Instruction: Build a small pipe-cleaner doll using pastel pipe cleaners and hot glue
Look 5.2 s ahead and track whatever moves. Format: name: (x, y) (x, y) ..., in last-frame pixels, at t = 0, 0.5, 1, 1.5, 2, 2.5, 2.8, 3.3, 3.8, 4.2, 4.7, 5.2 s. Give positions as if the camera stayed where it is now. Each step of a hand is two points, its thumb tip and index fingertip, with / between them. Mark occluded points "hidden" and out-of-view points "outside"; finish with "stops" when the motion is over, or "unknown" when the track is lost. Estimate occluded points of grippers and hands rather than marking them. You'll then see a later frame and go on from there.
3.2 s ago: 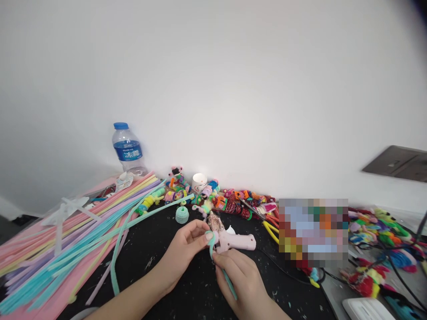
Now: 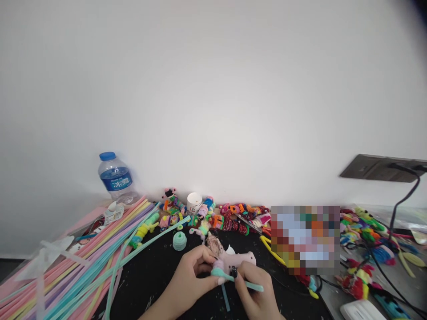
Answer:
mint and lilac pipe-cleaner coil with loose tail: (218, 271) (214, 257) (215, 263) (218, 272) (214, 268) stops
left hand: (222, 280)/(214, 268) (219, 264)/(209, 255) (217, 274)/(214, 256) (219, 285)/(215, 267) (216, 273)/(215, 270) (217, 270)/(215, 265) (217, 270)/(216, 268) (218, 270)/(216, 268) (216, 268)/(213, 265) stops
right hand: (237, 272)/(244, 293) (233, 267)/(235, 284) (235, 270)/(237, 287) (238, 265)/(243, 285) (233, 273)/(236, 293) (230, 277)/(233, 296) stops

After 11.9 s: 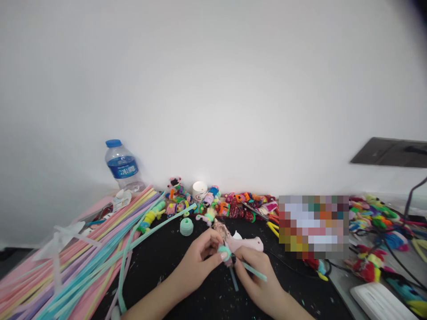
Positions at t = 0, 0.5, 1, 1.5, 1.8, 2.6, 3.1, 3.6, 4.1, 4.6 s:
mint and lilac pipe-cleaner coil with loose tail: (225, 253) (228, 258) (227, 258) (227, 261) (232, 271) (210, 225) stops
pale pink hot glue gun: (234, 244) (234, 244) (234, 244) (234, 244) (234, 244) (232, 245) (250, 244) stops
left hand: (226, 253)/(223, 249) (229, 267)/(227, 256) (227, 262)/(229, 257) (228, 264)/(232, 262) (230, 273)/(239, 278) (209, 225)/(206, 220) (205, 223)/(206, 218) (208, 227)/(210, 222) (209, 229)/(210, 224) (207, 226)/(208, 221)
right hand: (235, 259)/(237, 273) (238, 256)/(242, 270) (236, 256)/(241, 273) (237, 257)/(239, 272) (239, 257)/(239, 274) (246, 254)/(235, 233) (240, 251)/(239, 249) (239, 251)/(240, 255) stops

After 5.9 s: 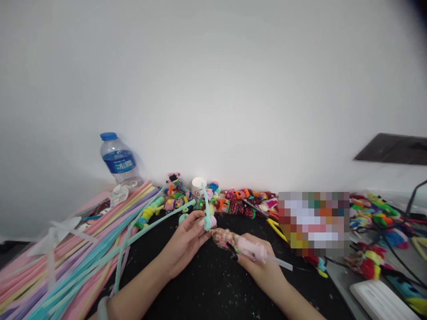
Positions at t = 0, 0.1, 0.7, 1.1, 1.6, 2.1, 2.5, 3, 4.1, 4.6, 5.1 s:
mint and lilac pipe-cleaner coil with loose tail: (208, 221) (208, 221) (204, 216) (225, 248) (229, 259) (221, 243) (219, 240) (219, 243) (225, 252) (222, 242) (224, 242)
pale pink hot glue gun: (244, 245) (243, 246) (235, 242) (233, 248) stops
left hand: (205, 220)/(205, 216) (204, 220)/(204, 215) (203, 217)/(200, 213) (220, 250)/(230, 248) (226, 263)/(237, 262) (221, 244)/(220, 238) (220, 239)/(216, 234) (221, 242)/(217, 237) (227, 252)/(220, 251) (222, 244)/(216, 236) (222, 247)/(224, 239)
right hand: (236, 253)/(242, 259) (236, 256)/(242, 259) (248, 254)/(236, 230) (245, 253)/(239, 229) (243, 253)/(238, 257) (241, 250)/(235, 254) (239, 262)/(228, 256) (234, 268)/(222, 263) (230, 268)/(220, 268) (238, 254)/(233, 253) (239, 246)/(237, 247)

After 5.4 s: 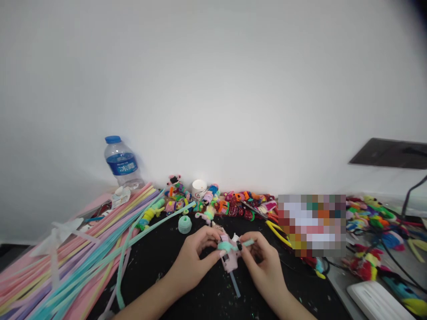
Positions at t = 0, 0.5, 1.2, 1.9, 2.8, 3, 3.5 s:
mint and lilac pipe-cleaner coil with loose tail: (226, 246) (228, 251) (227, 254) (227, 258) (230, 269) (227, 254) (211, 229)
left hand: (223, 251)/(223, 242) (225, 257)/(226, 248) (228, 262)/(228, 248) (227, 261)/(229, 256) (232, 274)/(235, 274) (228, 262)/(229, 259) (212, 229)/(207, 229)
right hand: (243, 246)/(240, 246) (241, 250)/(247, 266) (238, 259)/(244, 272) (237, 266)/(236, 274) (239, 259)/(239, 276) (241, 254)/(242, 266) (246, 259)/(231, 237)

